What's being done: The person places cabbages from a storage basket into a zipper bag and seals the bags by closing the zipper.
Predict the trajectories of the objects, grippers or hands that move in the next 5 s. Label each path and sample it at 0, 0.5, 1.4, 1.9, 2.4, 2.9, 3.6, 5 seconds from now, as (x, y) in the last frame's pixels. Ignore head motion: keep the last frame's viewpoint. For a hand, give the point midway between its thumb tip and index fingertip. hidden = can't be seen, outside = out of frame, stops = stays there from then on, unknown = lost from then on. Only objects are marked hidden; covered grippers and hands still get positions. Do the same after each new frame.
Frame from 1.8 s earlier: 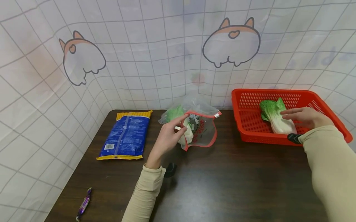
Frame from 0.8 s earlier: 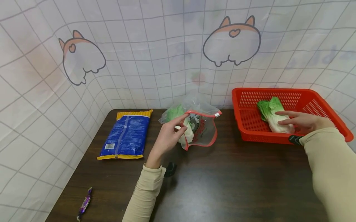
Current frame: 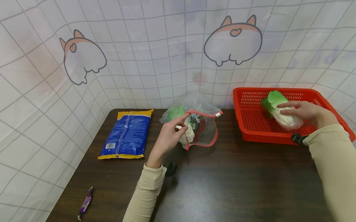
green and white napa cabbage: (281, 110) (270, 96) (256, 101) (251, 109) (241, 120) (222, 136) (216, 140) (209, 126)
right hand: (274, 110) (264, 102) (257, 112) (255, 120) (249, 133) (238, 152) (225, 151) (206, 131)

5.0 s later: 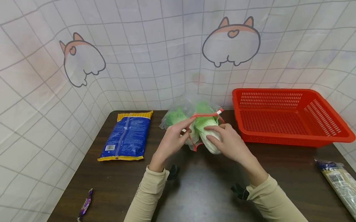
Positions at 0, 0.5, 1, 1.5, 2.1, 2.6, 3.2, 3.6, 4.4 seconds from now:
green and white napa cabbage: (207, 127) (205, 124) (201, 122) (196, 120) (185, 114) (188, 121) (194, 128) (196, 128) (189, 118)
clear zipper bag with red seal: (192, 120) (189, 120) (188, 119) (185, 120) (176, 120) (177, 124) (179, 126) (185, 127) (186, 121)
green and white napa cabbage: (181, 125) (179, 125) (177, 126) (174, 127) (166, 132) (169, 135) (173, 137) (177, 137) (177, 123)
left hand: (192, 124) (191, 124) (190, 122) (190, 121) (187, 120) (178, 115) (182, 118) (179, 117) (177, 150)
right hand: (205, 132) (201, 128) (200, 126) (198, 124) (191, 119) (208, 111) (200, 114) (204, 107) (200, 89)

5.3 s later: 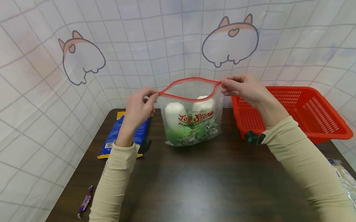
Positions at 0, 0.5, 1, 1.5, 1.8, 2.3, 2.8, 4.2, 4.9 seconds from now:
green and white napa cabbage: (204, 115) (206, 116) (206, 122) (205, 123) (204, 123) (203, 123) (204, 127) (203, 126) (204, 125)
green and white napa cabbage: (177, 122) (179, 117) (178, 120) (177, 121) (177, 121) (176, 121) (175, 115) (174, 115) (178, 124)
left hand: (160, 96) (158, 94) (157, 95) (157, 95) (157, 93) (174, 82) (219, 96) (224, 98) (214, 98)
right hand: (219, 84) (227, 88) (235, 97) (234, 100) (232, 98) (228, 97) (228, 98) (225, 99) (231, 99)

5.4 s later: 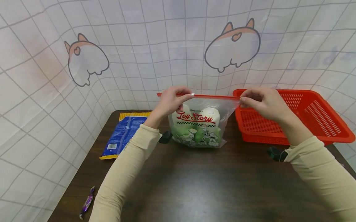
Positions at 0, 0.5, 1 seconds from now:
left hand: (192, 97) (169, 96) unknown

